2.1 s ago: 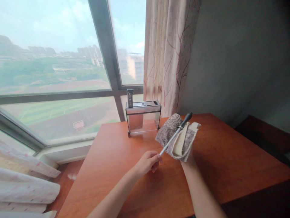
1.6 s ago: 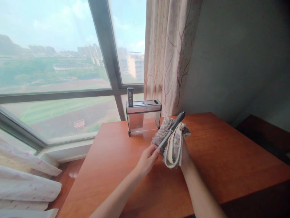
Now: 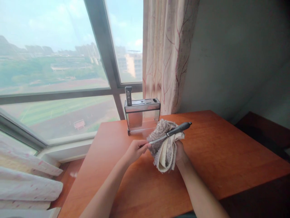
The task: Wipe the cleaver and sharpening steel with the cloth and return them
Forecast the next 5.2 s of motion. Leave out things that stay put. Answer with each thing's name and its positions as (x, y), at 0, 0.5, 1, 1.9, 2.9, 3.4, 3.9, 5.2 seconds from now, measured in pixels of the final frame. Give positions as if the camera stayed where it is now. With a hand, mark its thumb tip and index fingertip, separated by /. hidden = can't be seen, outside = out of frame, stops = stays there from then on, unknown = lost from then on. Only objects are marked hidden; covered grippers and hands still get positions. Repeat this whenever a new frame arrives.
gray and cream cloth: hidden hidden (166, 146) (165, 146) hidden hidden (164, 147) (173, 137)
left hand: (150, 145)/(147, 153) (151, 148)/(148, 155) (151, 146)/(149, 152) (150, 143)/(150, 152) (151, 145)/(151, 154) (151, 144)/(150, 156) (150, 143)/(150, 154) (154, 145)/(157, 150)

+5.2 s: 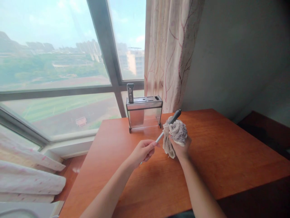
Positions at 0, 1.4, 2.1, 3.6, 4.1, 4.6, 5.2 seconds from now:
sharpening steel with black handle: (162, 134) (162, 138) (164, 135) (163, 133) (169, 137) (168, 147) (170, 156)
gray and cream cloth: (175, 135) (174, 136) (175, 136) (175, 136) (181, 130) (180, 132) hidden
left hand: (156, 142)/(159, 148) (161, 144)/(162, 150) (160, 145)/(160, 148) (157, 142)/(160, 148) (159, 147)/(158, 153) (167, 151)/(166, 158) (170, 154)/(174, 166)
right hand: (170, 133)/(173, 129) (170, 130)/(173, 126) (173, 130)/(176, 124) (173, 129)/(175, 125) (185, 127)/(178, 124) (186, 127)/(173, 127) unknown

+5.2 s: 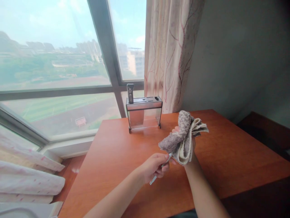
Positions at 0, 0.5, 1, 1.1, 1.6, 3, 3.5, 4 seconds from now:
sharpening steel with black handle: (169, 157) (163, 140) (166, 150) (163, 147) (165, 151) (167, 139) (160, 140) (169, 136)
gray and cream cloth: hidden hidden (177, 134) (176, 133) (180, 134) (177, 131) (172, 131) (177, 133)
left hand: (170, 154)/(174, 166) (158, 146)/(158, 150) (167, 150)/(166, 160) (164, 150)/(163, 156) (165, 150)/(169, 160) (160, 147)/(158, 153) (157, 145)/(159, 148) (160, 144)/(164, 152)

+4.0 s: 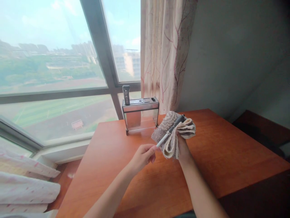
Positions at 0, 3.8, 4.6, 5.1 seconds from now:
sharpening steel with black handle: (166, 137) (164, 138) (164, 139) (169, 147)
gray and cream cloth: (174, 134) (185, 132) (185, 132) (180, 132)
left hand: (157, 146)/(161, 153) (150, 146)/(149, 148) (152, 147)/(151, 150) (161, 152)/(162, 163)
right hand: (175, 131)/(170, 128) (191, 126)/(181, 123) (189, 125)/(182, 125) unknown

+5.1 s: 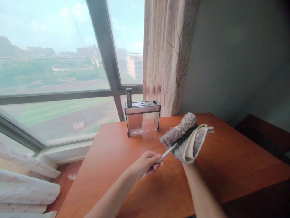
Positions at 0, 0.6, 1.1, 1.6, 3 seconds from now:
sharpening steel with black handle: (170, 150) (163, 142) (153, 129) (147, 125) (153, 129)
gray and cream cloth: (181, 135) (176, 135) (165, 143) (156, 148) (176, 146)
left hand: (162, 155)/(163, 166) (156, 150)/(157, 154) (146, 142)/(146, 142) (141, 138)/(143, 141) (146, 141)/(146, 145)

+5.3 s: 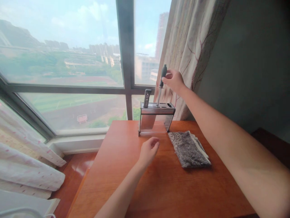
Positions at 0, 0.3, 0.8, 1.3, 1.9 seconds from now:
sharpening steel with black handle: hidden (158, 102) (158, 103) (158, 103) (177, 103)
clear knife holder with metal top: (156, 119) (156, 119) (156, 119) (156, 118) (174, 117)
left hand: (158, 144)/(160, 142) (157, 144)/(159, 142) (150, 139)/(151, 135) unknown

